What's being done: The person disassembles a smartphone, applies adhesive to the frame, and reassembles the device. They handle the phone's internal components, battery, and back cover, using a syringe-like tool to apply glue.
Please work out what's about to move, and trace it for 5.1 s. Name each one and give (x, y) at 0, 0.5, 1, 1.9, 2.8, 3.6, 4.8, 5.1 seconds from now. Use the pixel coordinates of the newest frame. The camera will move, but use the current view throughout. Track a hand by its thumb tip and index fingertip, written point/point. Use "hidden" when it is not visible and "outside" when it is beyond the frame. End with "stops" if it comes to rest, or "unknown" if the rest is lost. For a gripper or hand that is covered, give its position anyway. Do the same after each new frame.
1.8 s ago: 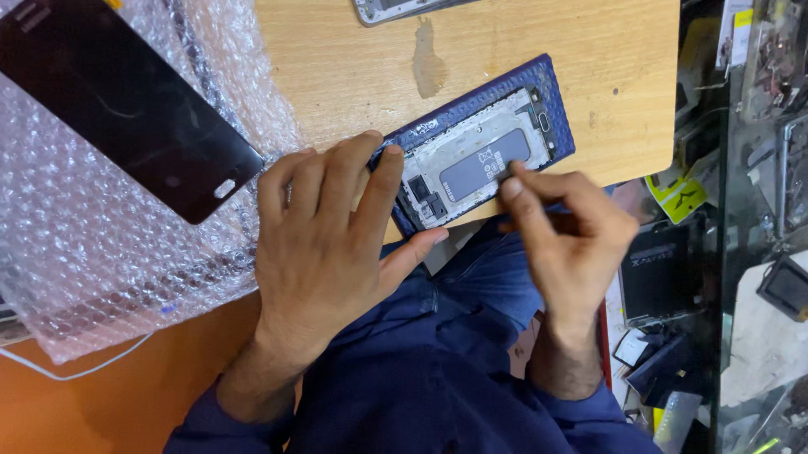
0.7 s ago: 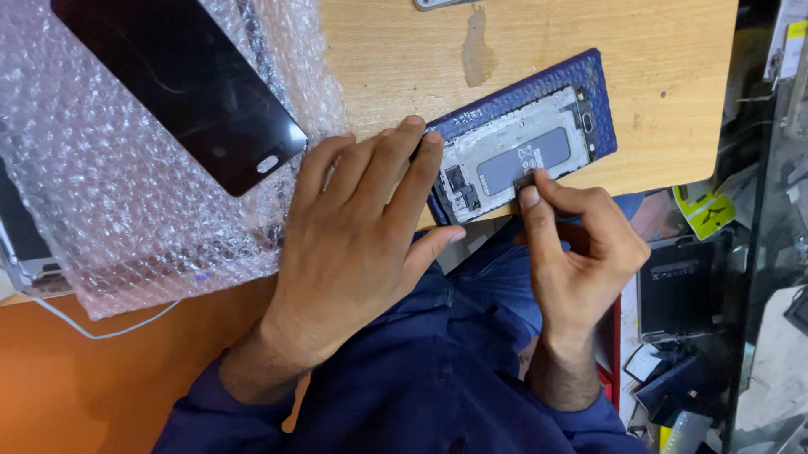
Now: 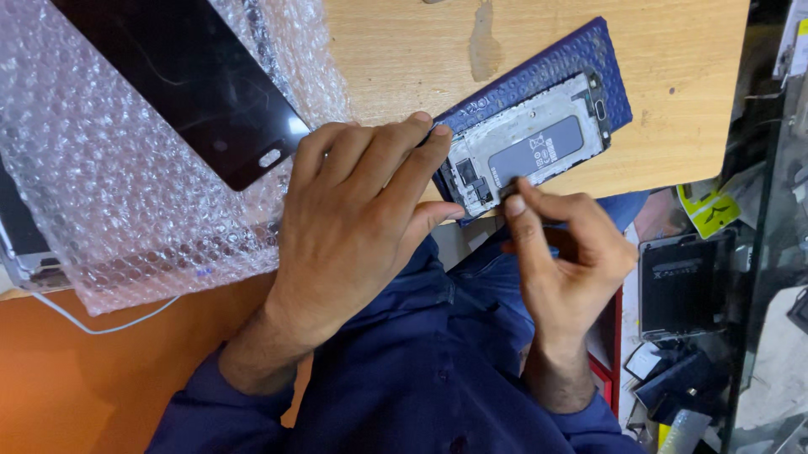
small gray scraper blade: (509, 190) (489, 199) (484, 207) (609, 135) (617, 132) (612, 121) (544, 161) (539, 172)
left hand: (459, 221)/(441, 132) (462, 218)/(439, 131) (464, 217)/(442, 133) (479, 223)/(443, 126) (480, 222)/(448, 131) (474, 216)/(448, 137) (470, 218)/(442, 131) (479, 220)/(450, 127)
right hand: (515, 196)/(524, 186) (502, 203)/(511, 193) (505, 202)/(511, 190) (614, 145)/(627, 131) (626, 134)/(638, 136) (616, 127)/(628, 116) (569, 163)/(579, 149) (533, 171)/(544, 156)

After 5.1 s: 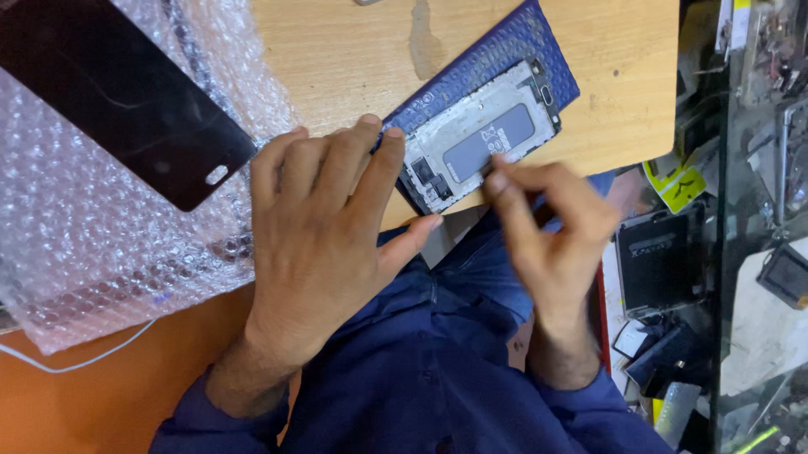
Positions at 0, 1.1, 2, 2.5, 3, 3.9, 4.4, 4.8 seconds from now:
opened smartphone with exposed silver frame: (480, 137) (480, 133) (583, 122) (579, 143) (561, 121) (549, 114) stops
blue bubble-textured pad: (482, 105) (482, 105) (570, 132) (580, 137) (556, 113) (547, 100) stops
small gray scraper blade: (487, 169) (481, 176) (548, 250) (630, 155) (624, 126) (571, 135) (590, 123) (582, 118)
left hand: (436, 222)/(392, 134) (443, 226)/(389, 133) (500, 178)/(613, 40) (520, 210)/(541, 102) (502, 201)/(492, 89) (501, 195)/(485, 84) stops
right hand: (482, 168)/(490, 153) (503, 183)/(512, 167) (573, 258)/(582, 242) (648, 155)/(650, 139) (635, 132)/(648, 119) (590, 132)/(602, 118) (591, 133)/(602, 126) (574, 132)/(584, 126)

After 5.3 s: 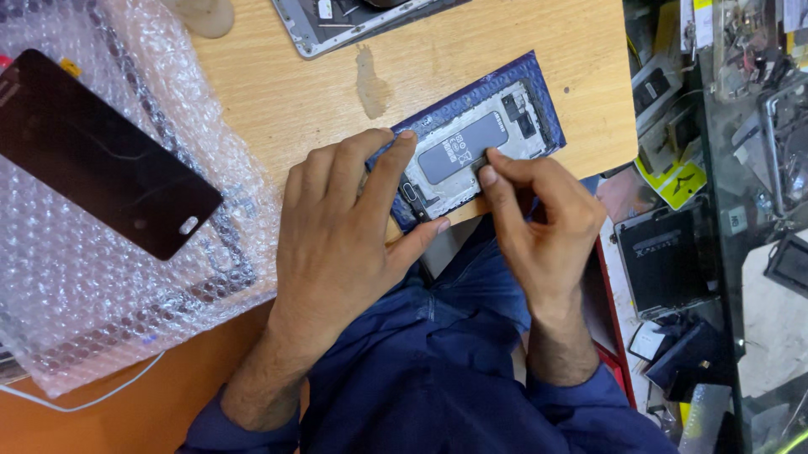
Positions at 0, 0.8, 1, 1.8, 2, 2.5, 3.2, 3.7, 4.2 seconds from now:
small gray scraper blade: (480, 164) (477, 166) (470, 175) (461, 179) (473, 172) (494, 155) (464, 176) (504, 160) (454, 204)
right hand: (507, 153)/(515, 146) (498, 161)/(506, 153) (496, 164)/(504, 157) (491, 164)/(499, 157) (497, 164)/(504, 156) (494, 165)/(500, 156) (491, 163)/(499, 152) (495, 175)/(504, 166) (484, 190)/(493, 183)

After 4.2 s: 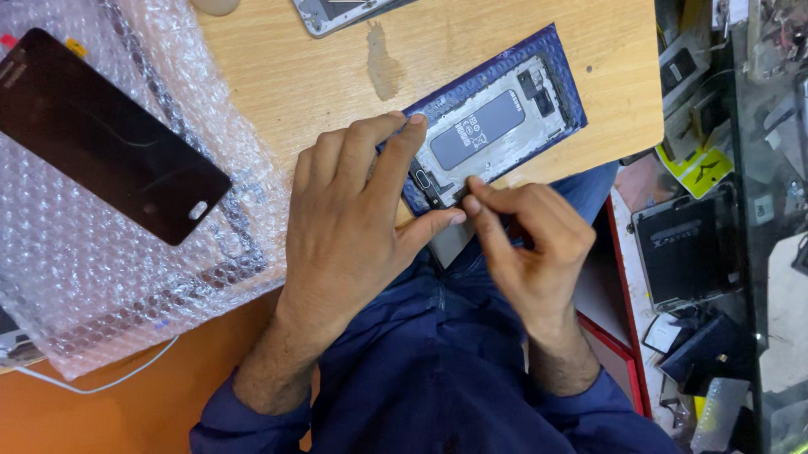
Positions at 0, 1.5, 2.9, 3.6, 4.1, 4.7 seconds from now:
small gray scraper blade: (462, 193) (474, 184) (578, 120) (549, 131) (554, 120) (533, 120)
left hand: (460, 227)/(413, 119) (448, 225)/(415, 122) (450, 216)/(427, 118) (449, 220)/(426, 118) (447, 216)/(425, 116) (443, 217)/(417, 117)
right hand: (493, 178)/(503, 171) (467, 194)/(481, 185) (580, 130)/(592, 118) (562, 130)/(573, 118) (546, 134)/(556, 125) (525, 142)/(536, 131)

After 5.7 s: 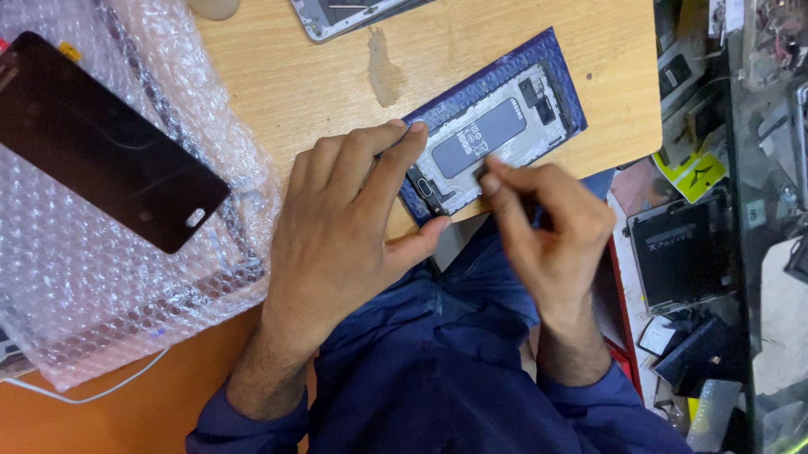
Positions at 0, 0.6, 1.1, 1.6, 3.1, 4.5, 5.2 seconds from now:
opened smartphone with exposed silver frame: (487, 141) (486, 144) (485, 147) (488, 146) (472, 180) (456, 171) (456, 172)
small gray scraper blade: (481, 172) (461, 182) (471, 178) (611, 128) (553, 135) (530, 106) (526, 102)
left hand: (442, 229)/(414, 132) (445, 234)/(414, 136) (444, 234)/(414, 137) (437, 231)/(418, 132) (474, 235)/(433, 137) (462, 229)/(422, 139) (466, 227)/(420, 138)
right hand: (496, 168)/(505, 159) (474, 183)/(485, 170) (471, 187)/(480, 176) (617, 127)/(629, 114) (564, 145)/(583, 118) (538, 109)/(551, 93) (527, 107)/(542, 93)

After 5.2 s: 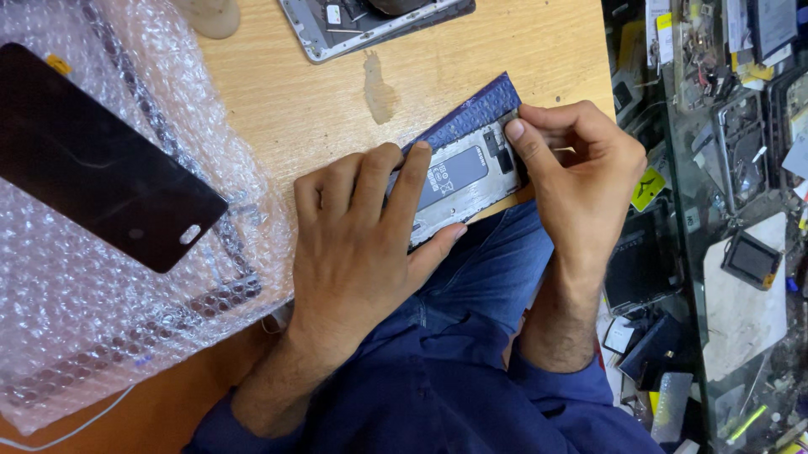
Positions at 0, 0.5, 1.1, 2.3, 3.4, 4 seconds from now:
small gray scraper blade: (509, 119) (510, 135) (510, 122) (487, 119) (529, 131) (522, 134)
left hand: (459, 235)/(416, 150) (458, 234)/(414, 149) (457, 236)/(412, 150) (458, 235)/(415, 152) (454, 238)/(429, 148) (459, 238)/(442, 146)
right hand: (510, 123)/(523, 110) (520, 141)/(534, 132) (521, 130)/(532, 125) (493, 119)/(508, 109) (543, 134)/(539, 109) (533, 142)/(529, 120)

